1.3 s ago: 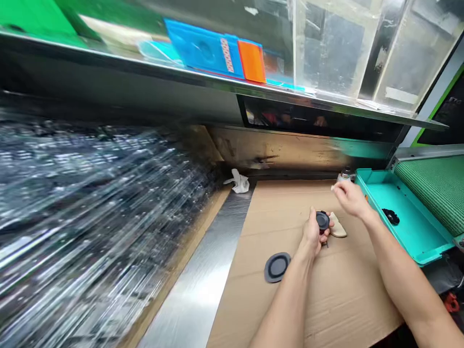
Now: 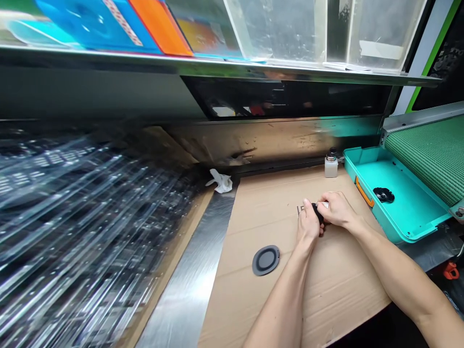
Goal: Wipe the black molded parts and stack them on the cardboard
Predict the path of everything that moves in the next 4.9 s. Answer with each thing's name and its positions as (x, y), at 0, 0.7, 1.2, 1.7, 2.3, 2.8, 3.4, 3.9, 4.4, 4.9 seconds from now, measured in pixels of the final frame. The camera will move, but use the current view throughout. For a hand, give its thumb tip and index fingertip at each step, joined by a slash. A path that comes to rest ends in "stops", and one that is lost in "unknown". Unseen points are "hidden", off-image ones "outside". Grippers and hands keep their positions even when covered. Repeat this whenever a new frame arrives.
black round molded part: (318, 213) (316, 214) (317, 216) (302, 210) (300, 206) (307, 207) (308, 207) (301, 206) (271, 194) (267, 199)
round beige sponge pad: (329, 211) (329, 211) (329, 211) (329, 211) (328, 195) (316, 210) (319, 217) (329, 206) stops
small white wiping cloth: (323, 204) (325, 205) (323, 209) (334, 201) (357, 217) stops
left hand: (305, 198)/(324, 219) (302, 197)/(323, 213) (306, 198)/(325, 215) (287, 204)/(312, 203) (290, 202)/(305, 197) (301, 200)/(312, 198) (303, 200)/(315, 199) (301, 203)/(302, 200) (280, 195)/(274, 188) (272, 192)/(258, 190)
right hand: (321, 205)/(319, 209) (320, 205)/(319, 208) (320, 207)/(319, 208) (331, 201)/(332, 204) (325, 203)/(324, 192) (319, 220)/(318, 218) (321, 222)/(321, 223) (328, 211)/(328, 207) stops

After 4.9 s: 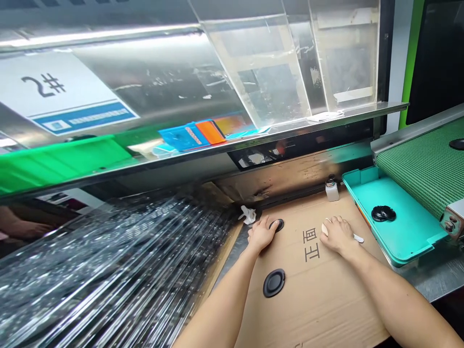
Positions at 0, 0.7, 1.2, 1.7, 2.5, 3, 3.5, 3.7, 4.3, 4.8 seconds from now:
black round molded part: hidden hidden (401, 213) (347, 207) (304, 232) (306, 234) (300, 234) (305, 235) (306, 239) (309, 242)
round beige sponge pad: (324, 229) (326, 232) hidden hidden hidden hidden hidden hidden hidden (302, 229)
small white wiping cloth: (357, 238) (357, 238) (357, 238) (357, 238) (313, 225) (314, 227) (319, 219) (319, 218) hidden hidden
left hand: (278, 220)/(270, 218) (284, 276)/(283, 257) (405, 212)/(403, 204) (340, 191)/(351, 193) (297, 226)/(305, 219) (301, 229)/(307, 223) (291, 228)/(300, 224) (299, 230)/(306, 226) (303, 231)/(307, 229) (303, 229)/(315, 242)

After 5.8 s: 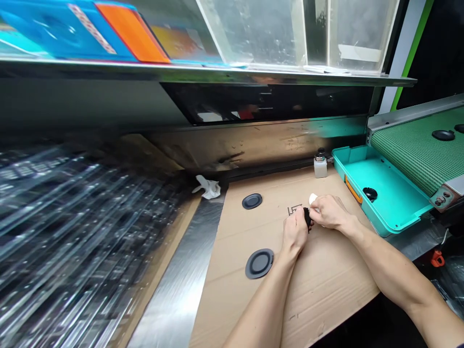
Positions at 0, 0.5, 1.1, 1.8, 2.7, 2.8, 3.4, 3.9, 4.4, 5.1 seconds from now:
black round molded part: (307, 217) (298, 212) (296, 210) (298, 210) (296, 209) (294, 208) (291, 208) (299, 204) (290, 207) (295, 208)
round beige sponge pad: (312, 198) (312, 198) (312, 198) (312, 198) (312, 198) (312, 198) (315, 194) (293, 211) (320, 199) (302, 209)
small white wiping cloth: hidden (307, 207) (294, 210) hidden hidden (310, 205) (348, 201) stops
left hand: (301, 205)/(313, 220) (294, 205)/(300, 201) (292, 204)/(302, 201) (292, 205)/(303, 199) (287, 205)/(301, 197) (282, 205)/(294, 197) (282, 205)/(290, 197) (287, 203)/(300, 196) (280, 204)/(291, 198) (291, 203)/(302, 195)
right hand: (312, 209)/(315, 215) (299, 204)/(299, 204) (296, 214)/(295, 217) (301, 209)/(299, 210) (299, 216)/(299, 215) (309, 206)/(308, 208) (313, 203)/(313, 200) (295, 215)/(293, 208) (322, 209)/(323, 197) (299, 208)/(298, 205)

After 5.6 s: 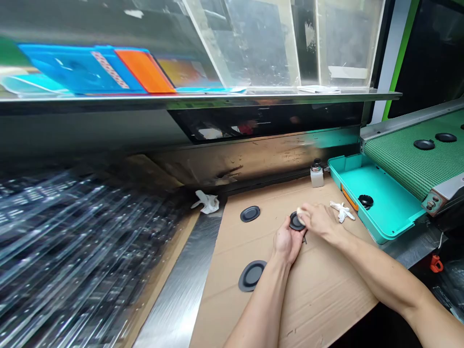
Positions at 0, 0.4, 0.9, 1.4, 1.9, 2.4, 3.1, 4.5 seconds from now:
black round molded part: (297, 221) (285, 220) (290, 218) (297, 223) (296, 223) (293, 226) (297, 225) (290, 221)
round beige sponge pad: (301, 214) (308, 221) (311, 223) hidden hidden hidden hidden (296, 207)
small white wiping cloth: (342, 211) (342, 211) (312, 206) (306, 215) (308, 213) (295, 231) (301, 220) (345, 214)
left hand: (289, 217)/(299, 209) (274, 218)/(287, 207) (280, 215)/(292, 207) (286, 214)/(304, 218) (283, 212)/(303, 216) (278, 211)/(295, 222) (289, 211)/(301, 227) (288, 214)/(299, 207)
right hand: (298, 218)/(298, 216) (308, 212)/(310, 212) (312, 206)/(309, 206) (301, 216)/(300, 219) (304, 212)/(303, 215) (298, 233)/(296, 237) (303, 220)/(302, 224) (293, 217)/(292, 207)

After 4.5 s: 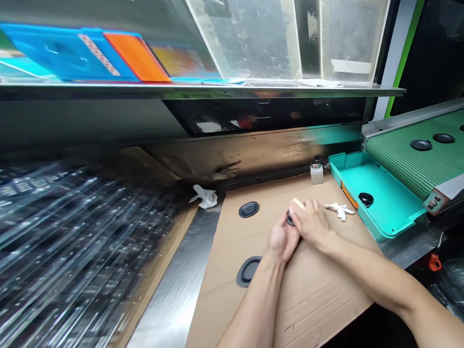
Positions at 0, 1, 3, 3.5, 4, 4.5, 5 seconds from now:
black round molded part: (290, 218) (300, 215) (250, 210) stops
black round molded part: hidden hidden (375, 199) (305, 210) (287, 218) (284, 212) (296, 219)
round beige sponge pad: (297, 205) (311, 205) hidden (316, 210) (299, 208) (294, 211) (302, 203)
left hand: (288, 212)/(299, 205) (315, 219)/(288, 198) (380, 204)/(380, 195) (298, 203)/(312, 198) (280, 206)/(292, 209) (279, 206)/(288, 208) (289, 210)/(300, 205)
right hand: (293, 215)/(292, 205) (313, 208)/(313, 208) unknown

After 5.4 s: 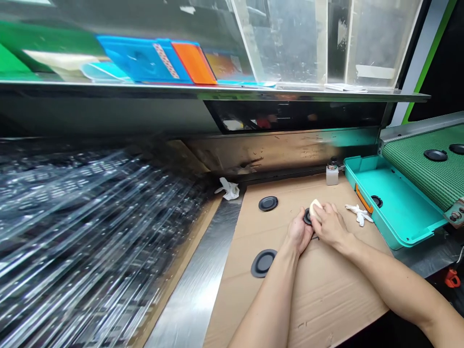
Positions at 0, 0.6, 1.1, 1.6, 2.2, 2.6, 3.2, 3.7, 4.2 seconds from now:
black round molded part: (308, 217) (309, 213) (308, 214) (307, 221) (308, 216) (301, 213) (314, 214) (312, 214) (318, 217)
round beige sponge pad: (315, 208) (319, 203) (318, 217) (316, 214) (314, 211) (335, 211) (335, 211) (335, 211) hidden
small white wiping cloth: (360, 214) (360, 214) (360, 214) (360, 214) (360, 214) (357, 199) (316, 209) (309, 220) (322, 211)
left hand: (304, 207)/(314, 205) (301, 206)/(312, 204) (303, 204)/(313, 202) (305, 207)/(315, 205) (301, 207)/(312, 205) (288, 208)/(301, 203) (308, 206)/(318, 203) (306, 208)/(318, 207) (314, 205)/(320, 209)
right hand: (311, 219)/(310, 208) (317, 214)/(315, 202) (315, 218)/(311, 210) (315, 214)/(312, 205) (315, 215)/(315, 208) (350, 206)/(347, 201) (316, 212)/(313, 213) (314, 219)/(312, 221) (322, 210)/(320, 213)

